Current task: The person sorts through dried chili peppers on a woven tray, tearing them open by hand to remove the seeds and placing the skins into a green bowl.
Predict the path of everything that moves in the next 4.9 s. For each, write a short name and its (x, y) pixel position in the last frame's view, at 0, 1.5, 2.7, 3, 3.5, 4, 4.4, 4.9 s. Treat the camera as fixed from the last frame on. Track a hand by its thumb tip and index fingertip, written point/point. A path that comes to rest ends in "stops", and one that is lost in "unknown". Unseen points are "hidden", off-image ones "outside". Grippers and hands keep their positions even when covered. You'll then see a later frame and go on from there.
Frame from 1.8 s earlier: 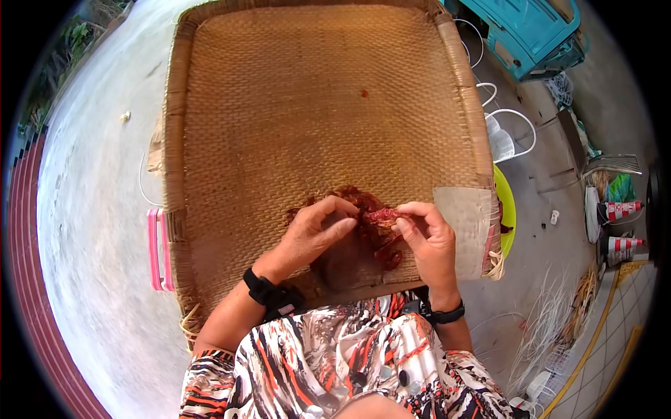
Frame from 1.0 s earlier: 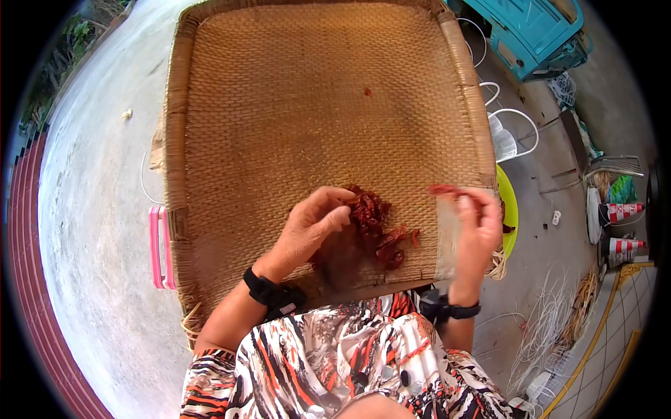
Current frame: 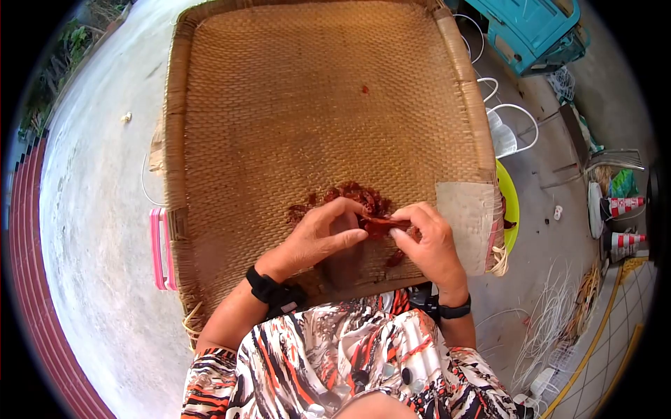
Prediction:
small dried chili piece: hidden hidden hidden hidden hidden hidden (372, 231) (423, 218)
left hand: (364, 233)/(364, 217) (338, 210)/(341, 199) (355, 246)/(364, 229) (355, 244)/(360, 227) (360, 249)/(362, 229) (358, 246)/(355, 237) stops
right hand: (397, 232)/(397, 219) (486, 198)/(495, 187) (512, 205)/(520, 199) (407, 238)/(409, 225) (508, 208)/(517, 196) (390, 230)/(389, 219) (383, 238)/(385, 231) (436, 224)/(438, 220)

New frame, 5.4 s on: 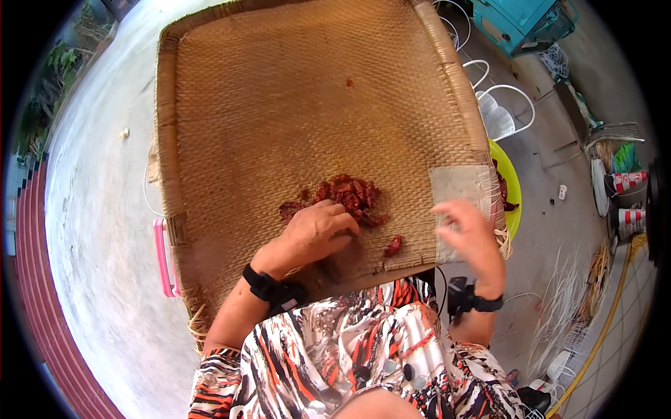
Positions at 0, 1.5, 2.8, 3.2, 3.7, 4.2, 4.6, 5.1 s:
dark red dried chili pepper: (393, 246) (358, 220) (376, 214) (424, 225) (480, 238) stops
red dried chili pepper: hidden hidden hidden hidden hidden (363, 219) (356, 217) (351, 208)
left hand: (348, 239)/(353, 229) (348, 220)/(346, 214) (352, 226)/(351, 222) (329, 199)/(328, 196) (328, 197)/(326, 194) (344, 214)/(339, 213) (339, 205)/(341, 199) (332, 198)/(327, 196)
right hand: (440, 233)/(437, 213) (367, 221)/(365, 222) (394, 209)/(393, 209) (488, 187)/(496, 174) (340, 270)/(335, 253) (358, 230)/(359, 212) (362, 228)/(364, 209) (365, 220)/(367, 214)

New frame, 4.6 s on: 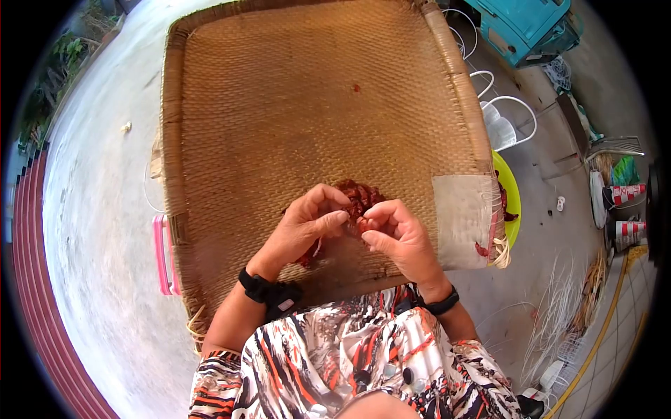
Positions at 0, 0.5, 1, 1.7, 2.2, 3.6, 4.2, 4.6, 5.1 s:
red dried chili pepper: (361, 223) (356, 215) (441, 189) hidden hidden hidden hidden hidden hidden
red dried chili pepper: hidden hidden hidden hidden hidden (352, 201) (354, 200) (376, 193) hidden
left hand: (345, 211)/(346, 205) (337, 204)/(333, 202) (343, 205)/(345, 199) (311, 184)/(314, 181) (317, 189)/(319, 184) (344, 209)/(340, 206) (343, 211)/(344, 203) (334, 197)/(332, 186) (326, 204)/(327, 189)
right hand: (367, 234)/(369, 216) (370, 227)/(372, 221) (451, 201)/(455, 193) (478, 251)/(478, 245) (458, 201)/(461, 179) (351, 211)/(344, 196) (353, 204)/(351, 197) (384, 187)/(387, 180) (479, 177)/(490, 161)

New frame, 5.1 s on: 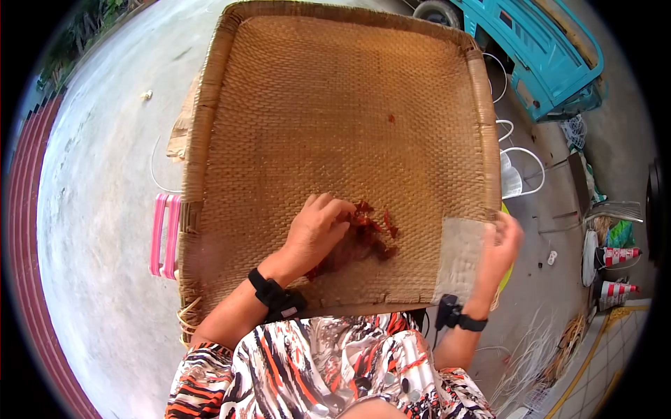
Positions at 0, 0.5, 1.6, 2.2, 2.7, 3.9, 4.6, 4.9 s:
dark red dried chili pepper: hidden hidden hidden hidden hidden (377, 221) (370, 215) (361, 222)
left hand: (345, 224)/(350, 211) (348, 231)/(348, 224) (357, 234)/(361, 225) (349, 241)/(351, 227) (355, 235)/(356, 224) (352, 222)/(349, 217) (336, 223)/(339, 211) (340, 223)/(340, 214)
right hand: (487, 226)/(500, 213) (393, 234)/(397, 228) (428, 228)/(427, 233) (389, 250)/(395, 236) (402, 233)/(404, 229) (443, 227)/(442, 220) (370, 224)/(372, 204) (365, 228)/(366, 215)

